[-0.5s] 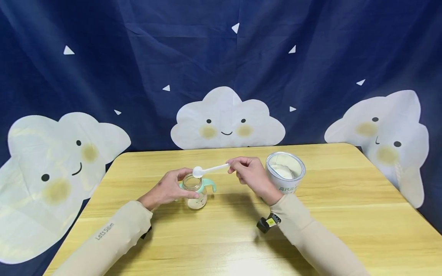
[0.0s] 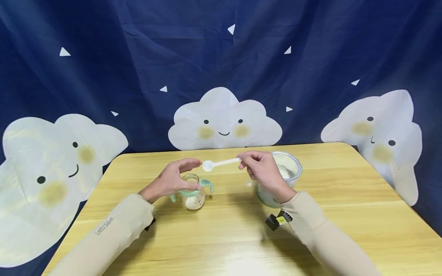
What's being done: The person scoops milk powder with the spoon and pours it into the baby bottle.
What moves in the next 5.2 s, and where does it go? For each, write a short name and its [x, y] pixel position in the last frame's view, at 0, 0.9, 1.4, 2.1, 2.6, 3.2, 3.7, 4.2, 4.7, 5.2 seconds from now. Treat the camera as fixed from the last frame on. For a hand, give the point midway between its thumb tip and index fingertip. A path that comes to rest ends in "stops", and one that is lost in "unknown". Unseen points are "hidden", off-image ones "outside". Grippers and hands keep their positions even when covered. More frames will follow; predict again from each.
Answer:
white plastic measuring spoon: [222, 163] [250, 153] [268, 151] [286, 151] [294, 155] [294, 162] [292, 166] [285, 163] [282, 164] [290, 162]
left hand: [199, 175] [219, 169] [230, 171] [245, 172] [258, 173] [266, 174] [274, 172] stops
right hand: [238, 158] [268, 149] [286, 147] [305, 149] [312, 151] [306, 153] [296, 158] [284, 158] [282, 158] [305, 157]

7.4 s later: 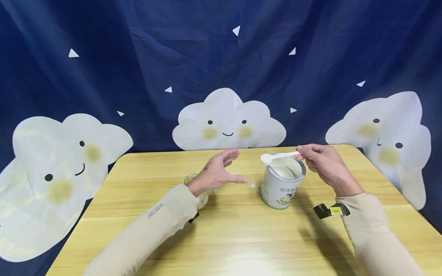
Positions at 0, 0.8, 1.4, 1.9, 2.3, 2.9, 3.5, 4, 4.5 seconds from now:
white plastic measuring spoon: [281, 156] [267, 153] [256, 156] [246, 155] [235, 156] [217, 161] [206, 169] [203, 176] [204, 177]
left hand: [242, 165] [228, 162] [215, 162] [204, 168] [200, 175] [196, 183] [197, 188] stops
right hand: [296, 151] [282, 147] [271, 149] [261, 149] [250, 148] [232, 154] [220, 162] [215, 171] [218, 174]

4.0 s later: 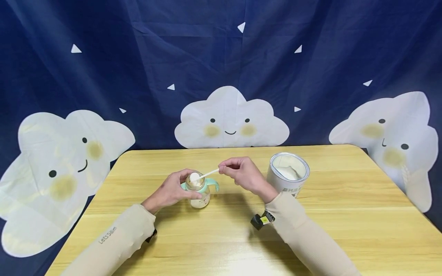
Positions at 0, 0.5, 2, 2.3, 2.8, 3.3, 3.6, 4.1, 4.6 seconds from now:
white plastic measuring spoon: [206, 175] [207, 176] [228, 163] [233, 160] [245, 158] [261, 157] [270, 157] [283, 157] [298, 156]
left hand: [199, 187] [199, 186] [206, 174] [209, 172] [216, 170] [228, 168] [233, 168] [244, 169] [256, 171]
right hand: [218, 170] [221, 173] [244, 159] [250, 158] [263, 156] [278, 155] [288, 155] [303, 154] [317, 153]

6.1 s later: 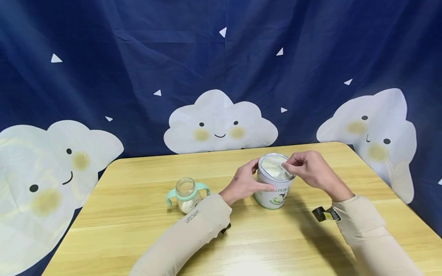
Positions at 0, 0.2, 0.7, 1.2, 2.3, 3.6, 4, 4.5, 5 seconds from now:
white plastic measuring spoon: [282, 170] [280, 175] [282, 169] [287, 168] [289, 162] [273, 152] [262, 151] [248, 151] [232, 153]
left hand: [271, 174] [271, 174] [271, 175] [271, 174] [255, 171] [213, 160] [199, 163] [188, 172] [184, 178]
right hand: [285, 169] [280, 174] [287, 163] [302, 160] [307, 154] [293, 145] [282, 143] [267, 143] [250, 145]

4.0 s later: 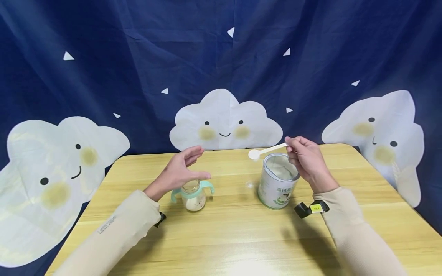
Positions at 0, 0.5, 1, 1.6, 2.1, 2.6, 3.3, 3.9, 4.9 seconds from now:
white plastic measuring spoon: [267, 150] [253, 150] [237, 151] [218, 158] [207, 166] [202, 174] [203, 176] [208, 168] [237, 158]
left hand: [205, 161] [193, 170] [190, 175] [190, 185] [192, 189] [193, 189] [193, 189] [193, 176] [209, 168]
right hand: [288, 142] [273, 142] [255, 144] [236, 150] [221, 159] [214, 165] [214, 174] [224, 164] [255, 155]

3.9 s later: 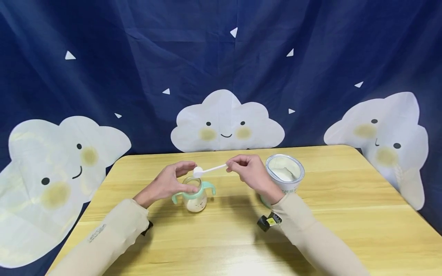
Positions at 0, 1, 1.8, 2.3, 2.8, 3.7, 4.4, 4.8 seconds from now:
white plastic measuring spoon: [210, 169] [239, 159] [265, 155] [286, 155] [297, 157] [296, 168] [289, 168] [284, 167]
left hand: [195, 177] [211, 169] [225, 167] [232, 168] [241, 170] [262, 174] [279, 173] [279, 173]
right hand: [225, 166] [257, 157] [285, 151] [306, 152] [316, 153] [306, 158] [289, 161] [282, 163]

